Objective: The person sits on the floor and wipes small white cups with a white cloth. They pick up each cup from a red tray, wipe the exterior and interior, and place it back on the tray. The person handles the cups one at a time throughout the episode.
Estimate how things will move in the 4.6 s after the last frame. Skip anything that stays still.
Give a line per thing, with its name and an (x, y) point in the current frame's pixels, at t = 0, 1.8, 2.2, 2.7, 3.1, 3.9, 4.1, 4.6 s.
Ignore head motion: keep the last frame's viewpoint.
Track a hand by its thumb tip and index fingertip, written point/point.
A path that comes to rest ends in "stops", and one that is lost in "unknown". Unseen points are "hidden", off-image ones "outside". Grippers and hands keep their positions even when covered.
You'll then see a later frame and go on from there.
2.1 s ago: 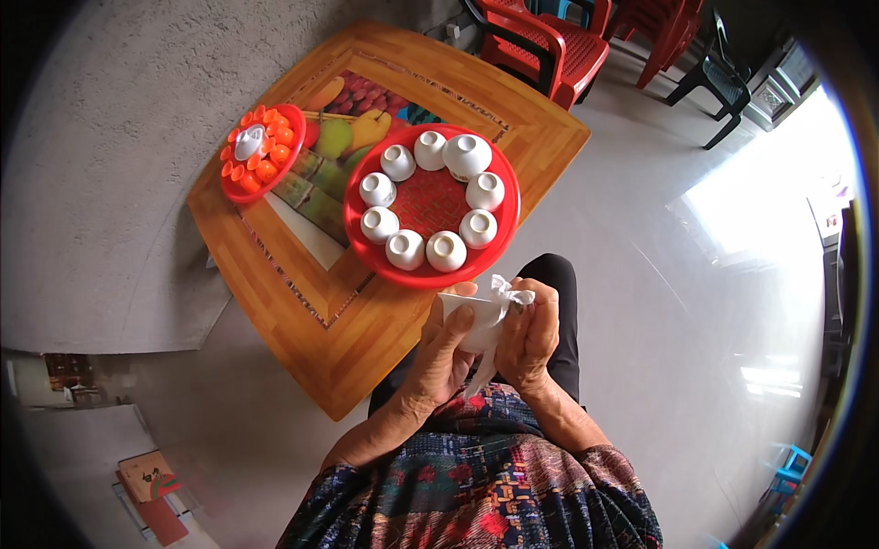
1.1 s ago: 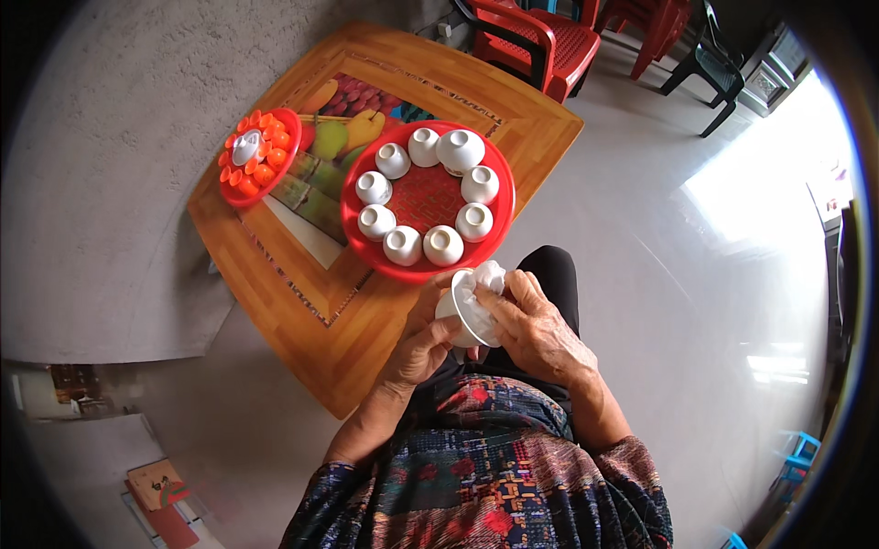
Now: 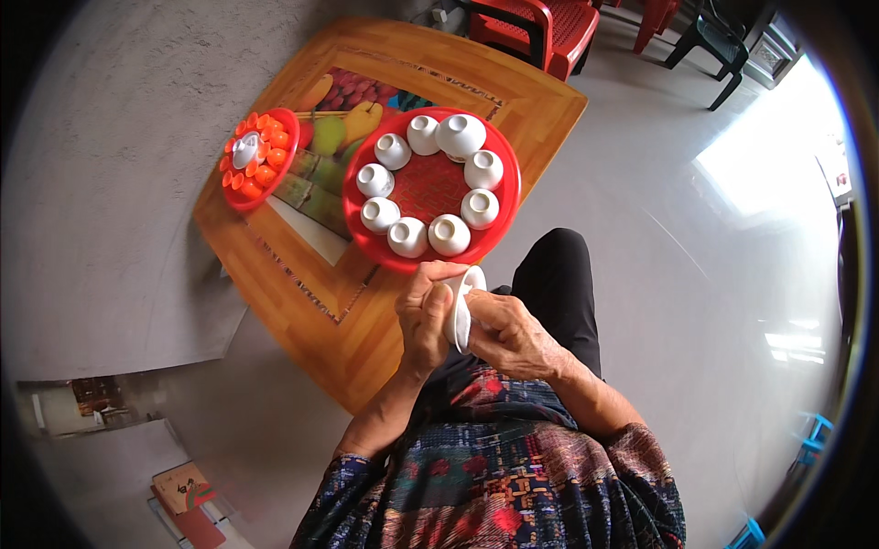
white flared tea bowl: (457, 306) (448, 303) (444, 298) (454, 310) (456, 333) (446, 316) (444, 303) (419, 278)
white wiping cloth: (470, 285) hidden (466, 281) (468, 301) (447, 291) (454, 298) (451, 279) (471, 296)
left hand: (441, 284)/(463, 272) (452, 288)/(448, 270) (436, 290)/(440, 268) (420, 280)/(441, 278) (423, 279)/(458, 267) (449, 303)/(462, 276) (445, 295)/(448, 267) (404, 272)/(409, 253)
right hand: (467, 335)/(465, 331) (471, 299)/(461, 257) (439, 304)/(452, 239) (463, 317)/(461, 254) (461, 300)/(453, 273) (473, 300)/(478, 284) (464, 283)/(473, 262) (484, 297)/(479, 265)

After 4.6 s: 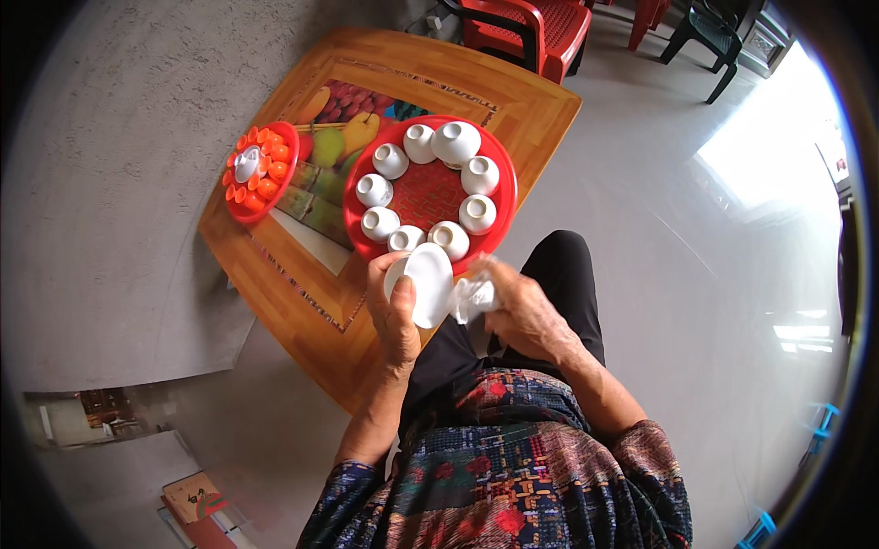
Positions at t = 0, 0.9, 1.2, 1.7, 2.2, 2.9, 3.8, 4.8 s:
white flared tea bowl: (419, 284) (444, 302) (442, 298) (448, 303) (437, 292) (443, 301) stops
white wiping cloth: (471, 301) (451, 302) (450, 318) (485, 276) (426, 346) hidden (440, 343) (432, 306)
left hand: (403, 278)/(408, 260) (428, 291)/(442, 275) (420, 297)/(436, 272) (395, 281)/(444, 265) (366, 268)/(438, 258) (400, 274)/(443, 269) (396, 273)/(444, 267) (413, 282)/(447, 266)
right hand: (484, 301)/(478, 269) (457, 323)/(458, 313) (450, 333)/(445, 322) (492, 296)/(487, 273) (449, 360)/(430, 344) (446, 324)/(441, 306) (462, 353)/(448, 332) (444, 319)/(425, 284)

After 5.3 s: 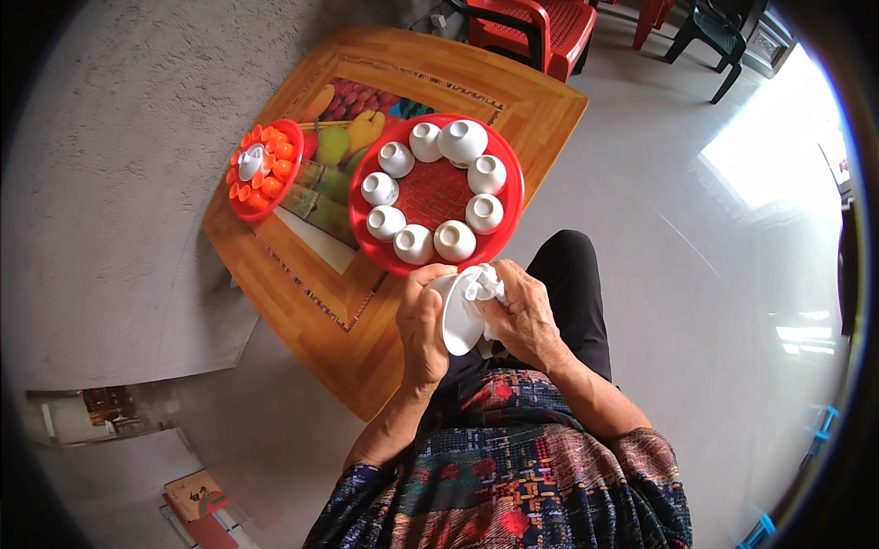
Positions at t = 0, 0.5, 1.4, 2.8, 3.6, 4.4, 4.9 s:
white flared tea bowl: (455, 310) (444, 320) (443, 301) (406, 190) (430, 192) stops
white wiping cloth: (481, 290) (449, 288) (452, 335) (522, 297) (532, 291) (546, 288) (533, 293)
white domed tea bowl lid: (463, 140) (463, 140) (463, 140) (463, 140) (463, 140) (462, 142) (419, 185)
left hand: (426, 289)/(450, 268) (434, 306)/(446, 277) (430, 302)/(438, 268) (381, 184)/(391, 173) (416, 187)/(411, 170) (468, 142)/(457, 122) (424, 188)/(410, 170)
right hand: (480, 297)/(488, 283) (469, 293)/(463, 267) (464, 341)/(449, 326) (516, 297)/(507, 292) (527, 292)/(516, 285) (542, 289)/(530, 282) (529, 293)/(518, 289)

